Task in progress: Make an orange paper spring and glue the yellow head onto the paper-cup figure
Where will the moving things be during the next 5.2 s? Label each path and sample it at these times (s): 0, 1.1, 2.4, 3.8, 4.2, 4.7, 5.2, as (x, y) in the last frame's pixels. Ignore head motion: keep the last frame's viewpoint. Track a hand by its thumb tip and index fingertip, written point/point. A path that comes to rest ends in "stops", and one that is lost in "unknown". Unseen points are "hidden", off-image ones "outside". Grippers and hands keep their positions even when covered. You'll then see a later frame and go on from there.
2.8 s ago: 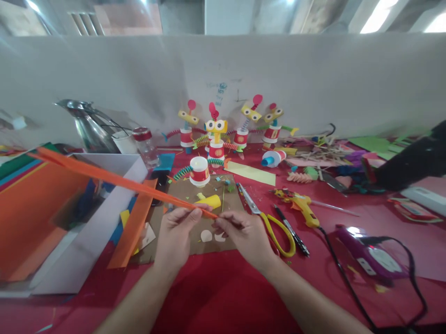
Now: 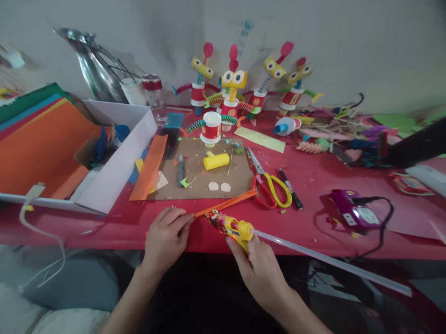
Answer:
narrow orange paper strip: (223, 205) (220, 207) (212, 210) (220, 196) (259, 127) (268, 142) (266, 141)
yellow hot glue gun: (233, 228) (273, 208) (266, 211) (316, 160) (315, 168) stops
left hand: (188, 221)/(195, 217) (190, 222)/(194, 217) (178, 225)/(183, 221) (178, 218)/(183, 214) (226, 156)/(226, 164) (228, 159)/(231, 162) (232, 157)/(232, 165)
right hand: (233, 239)/(235, 233) (269, 216)/(271, 216) (261, 219)/(265, 220) (310, 158)/(310, 174) (258, 149)/(255, 145) (239, 153)/(239, 155) (241, 152)/(241, 152)

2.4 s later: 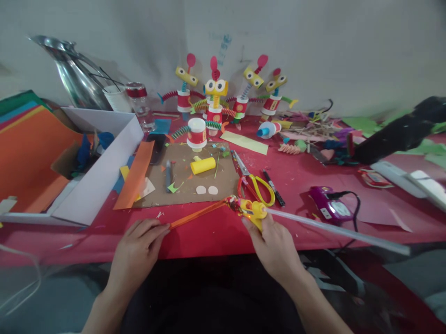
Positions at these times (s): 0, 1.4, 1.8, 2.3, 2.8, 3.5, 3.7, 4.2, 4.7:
narrow orange paper strip: (199, 213) (206, 199) (239, 132) (249, 146) (247, 145) (239, 147) (246, 152) (234, 153) (244, 155)
yellow hot glue gun: (251, 211) (293, 161) (294, 168) stops
left hand: (165, 232)/(170, 227) (164, 224)/(169, 220) (208, 160)/(209, 168) (212, 164)/(215, 166) (215, 161)/(216, 168) (204, 158)/(206, 165) (206, 162)/(209, 167) (194, 156)/(200, 160) (198, 159)/(206, 163)
right hand: (245, 219)/(250, 219) (287, 159)/(289, 174) (238, 153)/(236, 149) (220, 157)/(221, 159) (223, 156)/(223, 156) (235, 146)/(235, 137) (228, 150)/(226, 151) (286, 124)/(289, 127) (235, 148)/(236, 150)

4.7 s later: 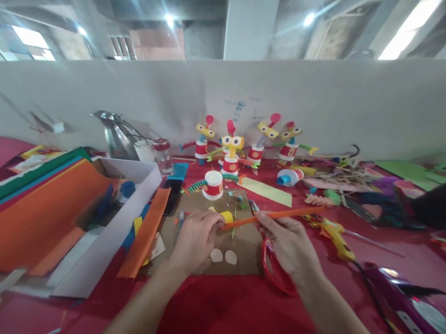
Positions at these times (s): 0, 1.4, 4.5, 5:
narrow orange paper strip: (268, 217) (272, 212) (270, 228) (273, 222)
left hand: (216, 222)/(224, 228) (212, 223)/(222, 225) (223, 235)/(223, 242) (224, 232)/(235, 230)
right hand: (259, 216)/(259, 216) (253, 224)/(255, 211) unknown

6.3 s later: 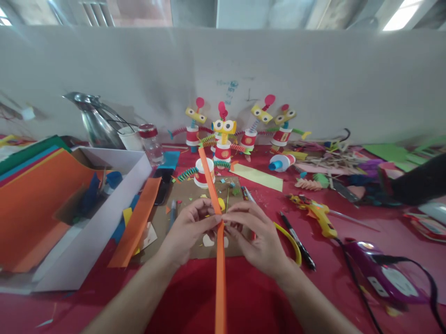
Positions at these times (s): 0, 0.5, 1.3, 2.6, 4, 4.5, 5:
narrow orange paper strip: (220, 220) (221, 227) (214, 192) (203, 197) (183, 259) stops
red and yellow scissors: (269, 227) (269, 227) (269, 227) (269, 227) (261, 222) (254, 304) (244, 308)
left hand: (224, 218)/(223, 211) (224, 219)/(226, 208) (225, 212)/(229, 206) (216, 207)/(220, 204) (186, 235)/(191, 233) (188, 229)/(194, 227) (189, 230)/(191, 230)
right hand: (233, 226)/(224, 220) (234, 229)/(220, 228) (228, 220)/(225, 228) (221, 219)/(222, 222) (273, 244)/(272, 228) outside/(254, 299) outside/(243, 328)

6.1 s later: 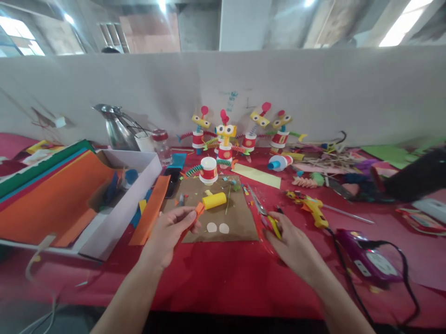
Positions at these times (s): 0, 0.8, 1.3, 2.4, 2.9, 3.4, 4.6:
narrow orange paper strip: (195, 215) (211, 201) (207, 186) (228, 198) stops
left hand: (198, 212)/(199, 215) (190, 201)/(191, 200) (227, 194)/(229, 196) (226, 200)/(226, 199) (227, 200)/(226, 197) (227, 200)/(227, 198) (225, 200)/(223, 200)

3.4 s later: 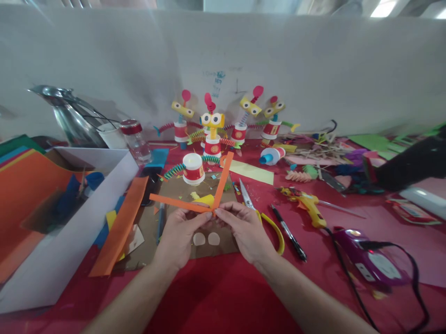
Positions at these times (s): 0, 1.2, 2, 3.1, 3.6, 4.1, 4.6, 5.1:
left hand: (214, 211)/(215, 207) (211, 211)/(209, 210) (215, 214)/(210, 210) (214, 218)/(209, 212) (217, 216)/(213, 212) (213, 214)/(210, 209) (212, 211)/(208, 213) (214, 214)/(211, 210)
right hand: (216, 210)/(216, 211) (214, 213)/(213, 212) (215, 212)/(216, 215) (213, 214)/(216, 217) (209, 222)/(211, 218) (212, 221)/(208, 216) (215, 213)/(212, 215) (219, 209)/(216, 216)

